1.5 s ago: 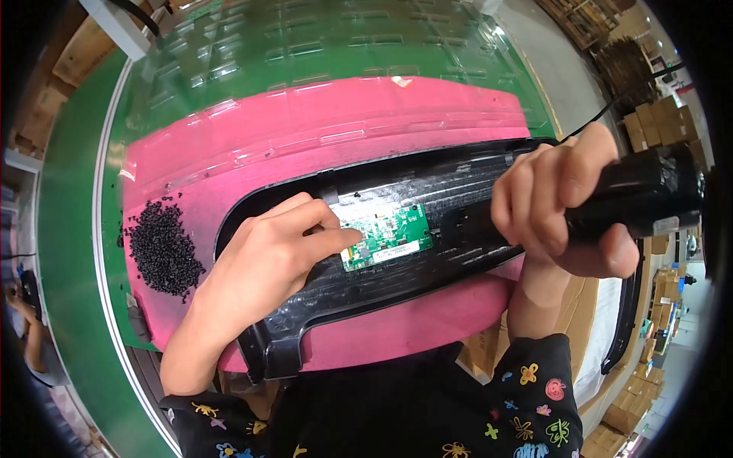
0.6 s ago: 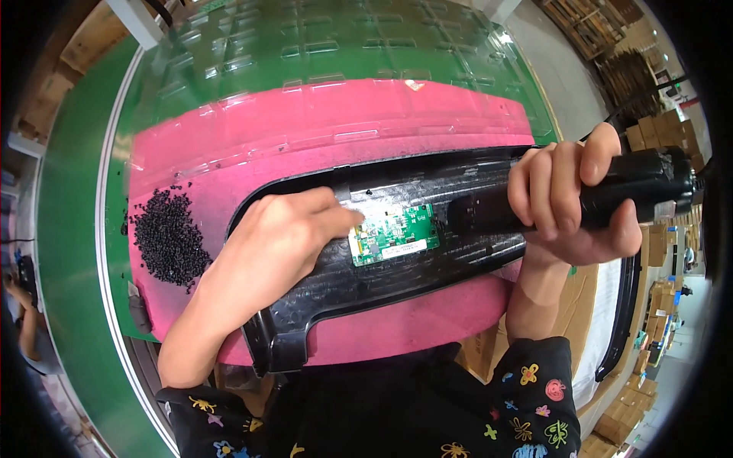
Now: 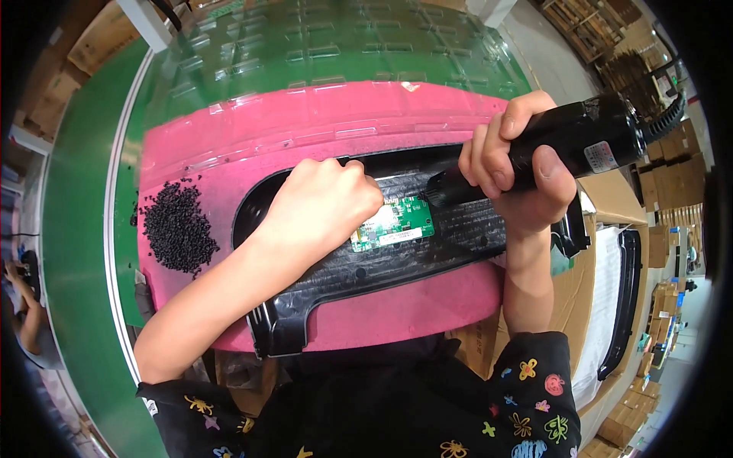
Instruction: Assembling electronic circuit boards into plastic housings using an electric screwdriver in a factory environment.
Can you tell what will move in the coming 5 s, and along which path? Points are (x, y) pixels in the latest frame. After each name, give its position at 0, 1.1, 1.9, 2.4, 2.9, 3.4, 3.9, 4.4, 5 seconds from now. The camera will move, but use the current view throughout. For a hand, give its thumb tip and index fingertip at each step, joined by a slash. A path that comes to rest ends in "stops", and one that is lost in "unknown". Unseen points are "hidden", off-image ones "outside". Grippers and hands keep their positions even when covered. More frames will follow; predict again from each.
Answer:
black electric screwdriver: (544, 149) (531, 141) (524, 196) (476, 150) (458, 143) (513, 191) (477, 191) (473, 224) (449, 216)
left hand: (344, 199)/(346, 191) (364, 204)/(355, 193) (355, 221)/(349, 204) (334, 205)/(336, 184) (337, 219)/(340, 190) (361, 244)/(354, 205) (289, 181)/(272, 144) (296, 176)/(295, 156) (311, 186)/(308, 158)
right hand: (551, 153)/(511, 122) (525, 141)/(488, 118) (633, 215)/(566, 155) (497, 146)/(428, 122) (440, 154)/(394, 126) (638, 186)/(564, 143) (488, 224)/(427, 171) (523, 281)/(462, 195) (395, 276)/(395, 199)

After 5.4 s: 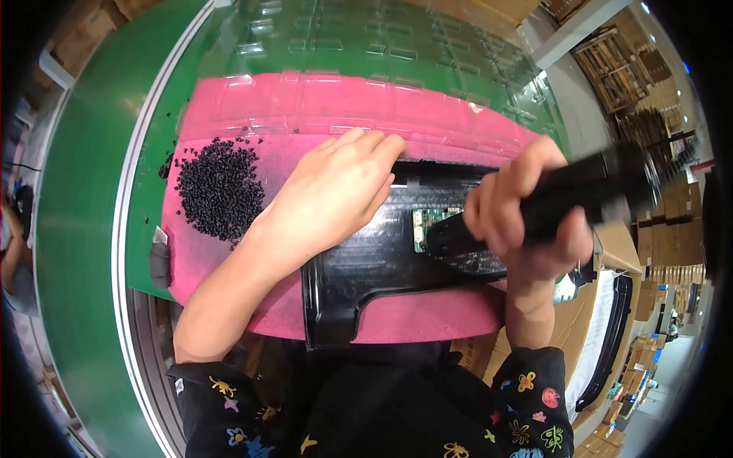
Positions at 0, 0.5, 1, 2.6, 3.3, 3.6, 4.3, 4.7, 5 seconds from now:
black electric screwdriver: (547, 204) (526, 116) stops
black plastic housing: (447, 236) (471, 249) hidden (66, 312) stops
green circuit board: (442, 227) (466, 246) hidden (69, 314) stops
black plastic housing: (610, 341) (610, 341) (619, 347) (445, 260) (443, 258) (443, 259) (428, 256) stops
green circuit board: hidden outside outside outside outside outside (454, 229) (453, 234) (431, 249)
left hand: (387, 177)/(391, 150) (398, 188)/(377, 179) (48, 195)/(52, 187) (391, 191)/(376, 172) (402, 195)/(393, 178) (402, 186)/(391, 156) (399, 236)/(448, 197) (391, 257)/(413, 203) (380, 273)/(393, 227)
right hand: (599, 218)/(521, 179) (610, 171)/(602, 137) (636, 292)/(645, 298) (462, 150)/(475, 138) (371, 11)/outside (385, 3)/outside (497, 247)/(515, 198) (478, 261)/(497, 212) (463, 272)/(471, 227)

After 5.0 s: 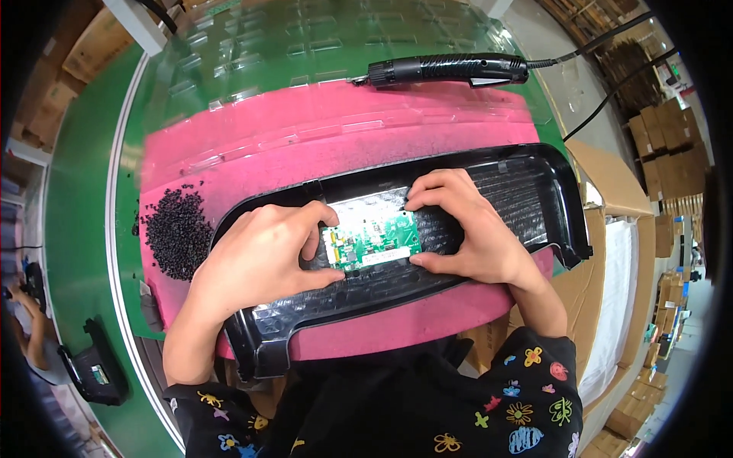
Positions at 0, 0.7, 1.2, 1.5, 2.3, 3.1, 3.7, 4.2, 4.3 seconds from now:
black electric screwdriver: (444, 70) (444, 70) (444, 70) (440, 62) (511, 186) (517, 195) (523, 150) (500, 123) (505, 142)
left hand: (330, 276)/(330, 227) (333, 276)/(330, 229) (205, 172)/(198, 166) (204, 174)/(197, 170) (342, 249)/(316, 226) (331, 243)/(329, 225) (332, 247)/(322, 234) (325, 255)/(320, 244) (323, 254)/(318, 244)
right hand: (424, 257)/(416, 208) (429, 258)/(416, 210) (457, 132)/(463, 75) (411, 58)/(435, 46) (668, 159)/(578, 116) (645, 181)/(561, 134) (571, 126)/(493, 111) (485, 116)/(437, 114) (488, 127)/(442, 115)

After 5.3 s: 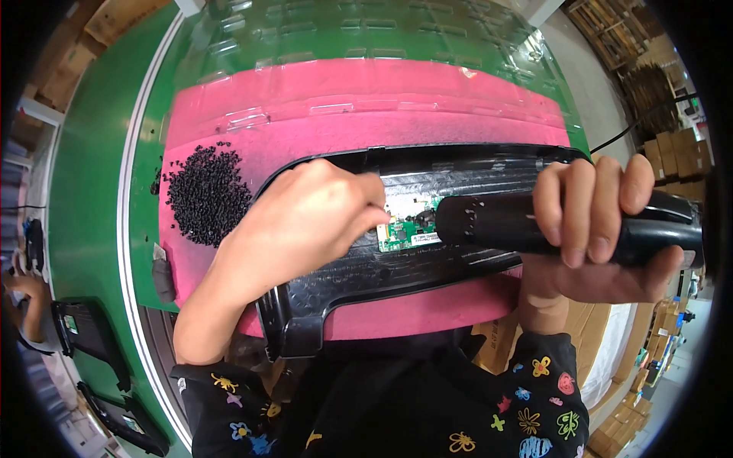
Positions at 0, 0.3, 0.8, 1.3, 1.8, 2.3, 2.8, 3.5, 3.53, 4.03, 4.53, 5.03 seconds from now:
black electric screwdriver: (573, 224) (548, 201) (521, 152) (514, 145) (567, 224) (525, 233) (530, 263) (599, 279) (601, 280) (597, 214) (582, 191) (552, 138)
black plastic housing: (424, 231) (424, 231) (424, 231) (424, 231) (424, 231) (424, 231) (424, 231) (424, 231) (424, 231) (424, 231) (424, 231) (440, 238)
green circuit board: (415, 227) (415, 227) (415, 227) (415, 227) (415, 227) (415, 227) (415, 227) (415, 227) (415, 227) (415, 227) (415, 227) (430, 236)
left hand: (374, 214)/(367, 208) (353, 187)/(349, 182) (346, 201)/(339, 194) (356, 209)/(351, 197) (391, 227)/(386, 209) (373, 206)/(375, 189) (377, 223)/(371, 206) (407, 240)/(405, 221) (404, 244)/(402, 222) (304, 147)/(268, 103) (332, 157)/(327, 126) (344, 185)/(333, 177)
right hand: (679, 259)/(633, 197) (646, 230)/(572, 162) (580, 140)/(473, 111) (536, 169)/(437, 122) (689, 278)/(627, 193) (564, 366)/(476, 236) (588, 403)/(521, 253) unknown

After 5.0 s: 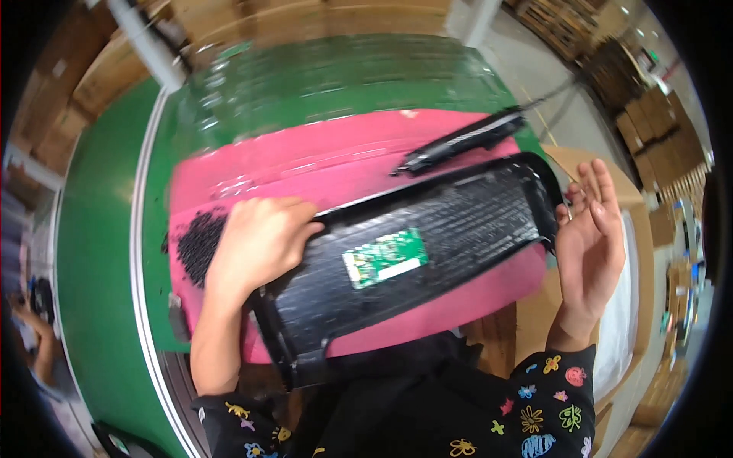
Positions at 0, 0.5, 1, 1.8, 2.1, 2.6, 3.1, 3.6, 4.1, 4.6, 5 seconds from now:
black plastic housing: (399, 259) hidden hidden hidden (132, 418) stops
green circuit board: (386, 258) hidden hidden hidden (136, 419) stops
black plastic housing: hidden hidden hidden (666, 318) (603, 265) (446, 282) (417, 272) (416, 271) (400, 272) stops
green circuit board: (235, 50) (235, 50) (235, 50) (235, 50) (235, 50) (235, 50) (235, 50) (206, 42) (259, 174) (381, 255) (390, 273)
right hand: (596, 198)/(585, 156) (593, 284)/(607, 272) (578, 298)/(580, 303) unknown

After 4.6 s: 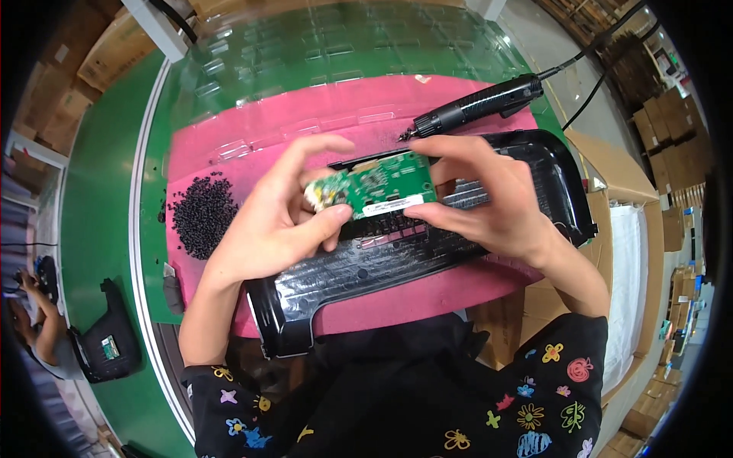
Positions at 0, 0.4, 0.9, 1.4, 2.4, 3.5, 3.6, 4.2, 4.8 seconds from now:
black electric screwdriver: (475, 108) (475, 108) (475, 108) (475, 108) (466, 91) (394, 100) (397, 102) (399, 98) (448, 80)
green circuit board: (372, 188) (385, 217) (381, 224) (377, 222) (367, 189) stops
left hand: (344, 223)/(356, 159) (344, 255)/(348, 201) (336, 261)/(341, 213) (338, 257)/(342, 207) (221, 161)/(220, 156) (342, 203)/(339, 186) (343, 207)/(341, 190) (325, 204)/(321, 185) (341, 205)/(336, 193)
right hand: (421, 211)/(419, 142) (428, 237)/(428, 187) (427, 242)/(419, 192) (428, 243)/(417, 191) (506, 51)/(525, 39) (584, 98)/(509, 48) (582, 110)/(512, 54) (573, 106)/(493, 66) (479, 71)/(439, 69)

